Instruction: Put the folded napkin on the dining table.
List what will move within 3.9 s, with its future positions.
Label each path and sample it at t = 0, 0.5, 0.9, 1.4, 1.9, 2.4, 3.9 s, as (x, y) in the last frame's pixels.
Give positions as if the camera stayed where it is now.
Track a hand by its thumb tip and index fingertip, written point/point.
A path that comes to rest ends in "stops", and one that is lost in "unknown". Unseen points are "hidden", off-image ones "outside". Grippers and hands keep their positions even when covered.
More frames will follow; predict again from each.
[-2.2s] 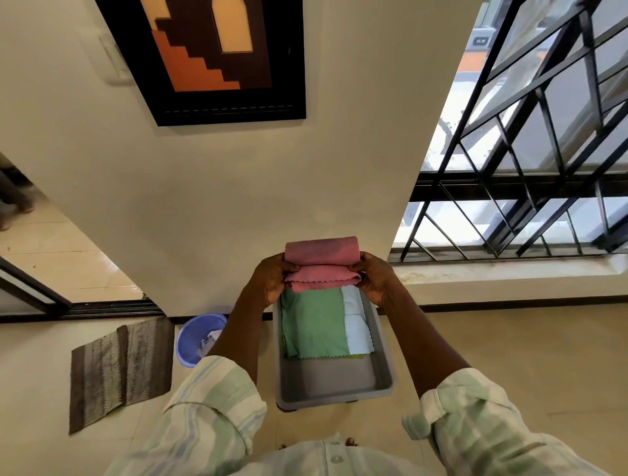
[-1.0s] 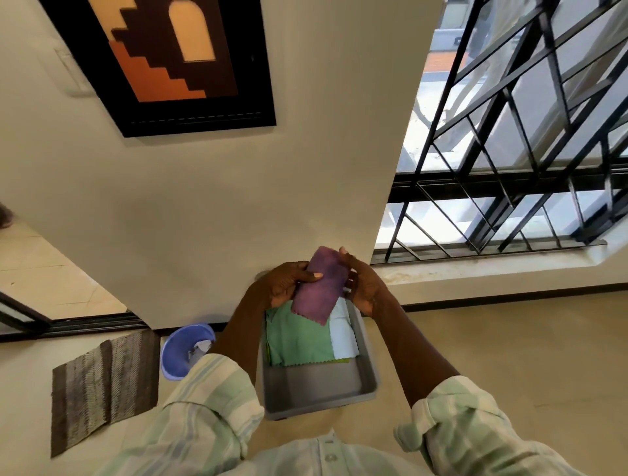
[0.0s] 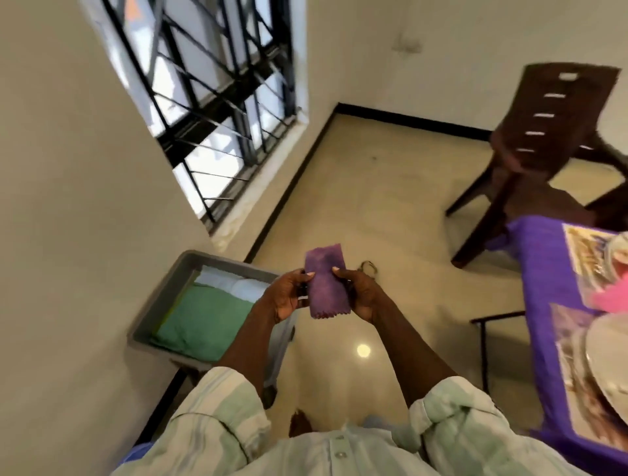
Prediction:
pink-purple cloth napkin: (327, 282) (499, 411) outside outside outside outside outside
left hand: (315, 280)/(319, 275) (475, 391)/(483, 383) outside outside outside outside outside
right hand: (329, 274)/(324, 276) (501, 404)/(485, 394) outside outside outside outside outside

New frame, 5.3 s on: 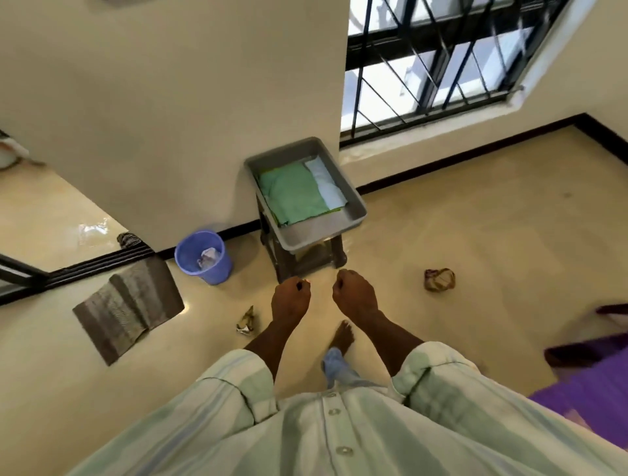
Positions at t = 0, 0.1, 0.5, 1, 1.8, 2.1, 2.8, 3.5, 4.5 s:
green cloth napkin: (292, 192) (292, 192) (292, 192) (292, 192) (289, 182) (296, 169) (302, 156) (294, 135) (307, 145)
left hand: (305, 281)/(304, 295) (307, 260)/(304, 274) (308, 208)/(306, 218) (302, 194)/(302, 198) (293, 188)/(295, 191) (291, 170)/(293, 173) (312, 118)/(305, 118) (262, 112)/(262, 111) (305, 101)/(304, 102)
right hand: (339, 282)/(340, 286) (340, 259)/(341, 262) (341, 201)/(343, 206) (331, 193)/(332, 196) (319, 182)/(315, 182) (312, 154)/(311, 154) (319, 98)/(310, 101) (333, 89)/(326, 88) (308, 86)/(304, 86)

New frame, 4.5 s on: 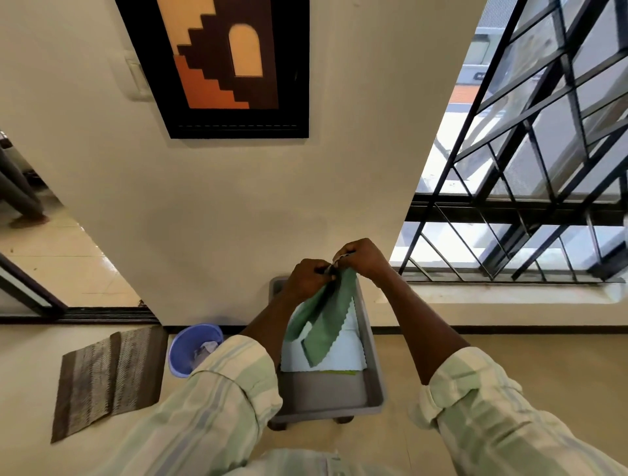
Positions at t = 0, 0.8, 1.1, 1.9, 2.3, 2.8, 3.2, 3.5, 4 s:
green cloth napkin: (327, 312) (328, 296) (321, 326) (329, 349) (330, 364) (329, 370) (327, 367) (327, 367) (323, 358)
left hand: (333, 278)/(332, 279) (287, 276)/(288, 276) (291, 293)/(288, 295) (273, 323)/(275, 324) (307, 343)/(310, 344) (330, 346)/(325, 338) (325, 337)/(328, 337) (326, 336)/(329, 334) (316, 330)/(320, 331)
right hand: (340, 265)/(336, 264) (369, 265)/(367, 265) (350, 299)/(361, 302) (384, 320)/(380, 322) (353, 339)/(351, 339) (336, 349)/(327, 344) (336, 339)/(330, 340) (337, 338)/(328, 339) (336, 346)/(324, 340)

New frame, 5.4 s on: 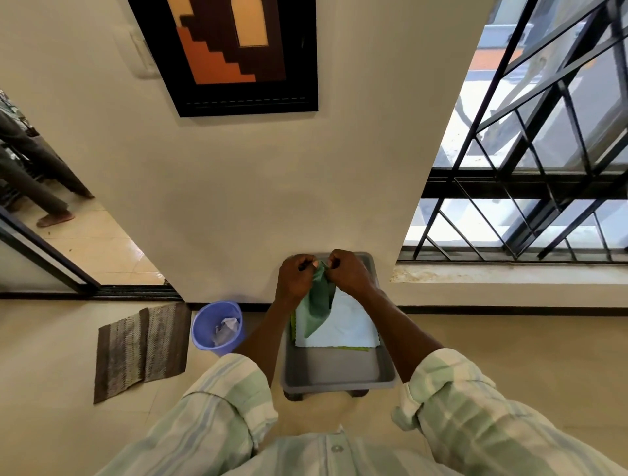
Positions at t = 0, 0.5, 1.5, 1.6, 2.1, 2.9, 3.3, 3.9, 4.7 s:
green cloth napkin: (316, 298) (326, 293) (333, 280) (334, 281) (324, 270) (321, 274) (330, 284) (335, 277) (336, 254)
left hand: (315, 265)/(318, 264) (311, 264)/(316, 266) (305, 261)/(305, 261) (305, 259)/(306, 261) (294, 247)/(297, 251) (291, 228)/(317, 248) (313, 267)/(304, 253) (315, 270)/(313, 258) (305, 237)/(307, 239)
right hand: (332, 273)/(332, 274) (350, 273)/(345, 276) (371, 259)/(368, 260) (368, 254)/(361, 253) (356, 252)/(355, 250) (336, 251)/(325, 250) (352, 270)/(350, 267) (361, 278)/(364, 266) (370, 230)/(372, 237)

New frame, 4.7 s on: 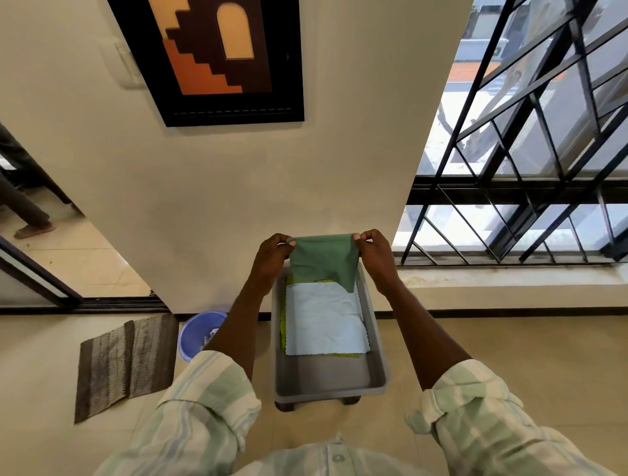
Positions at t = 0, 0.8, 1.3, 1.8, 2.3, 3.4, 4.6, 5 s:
green cloth napkin: (324, 260) (329, 294) (341, 272) (372, 265) (391, 278) outside hidden hidden
left hand: (293, 244)/(295, 246) (315, 279)/(318, 285) (313, 276)/(320, 267) (346, 250)/(355, 253) (397, 269)/(397, 271) outside unknown
right hand: (356, 236)/(358, 243) (347, 281)/(345, 287) (366, 280)/(361, 264) (396, 261)/(392, 250) (417, 262)/(418, 267) outside unknown

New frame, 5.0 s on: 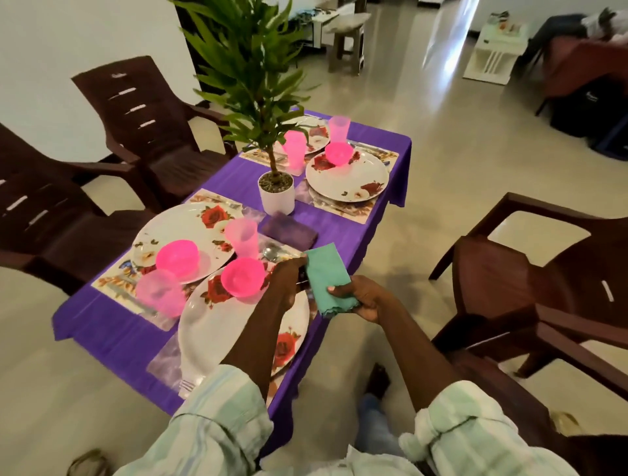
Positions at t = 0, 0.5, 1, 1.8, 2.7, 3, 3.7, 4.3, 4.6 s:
green cloth napkin: (330, 280) (396, 185) (395, 133) (373, 117) (373, 118) (377, 115) hidden hidden hidden
left hand: (307, 260)/(314, 261) (371, 179)/(369, 172) (378, 135)/(378, 127) (360, 129)/(355, 123) (369, 126)/(361, 123) (368, 132)/(359, 128) (371, 280)/(359, 289) (363, 421)/(354, 446) outside
right hand: (327, 295)/(325, 290) (397, 199)/(395, 196) (397, 145)/(393, 145) (380, 129)/(376, 126) (377, 128)/(369, 126) (372, 131)/(368, 133) (356, 257)/(352, 262) (334, 415)/(324, 426) outside

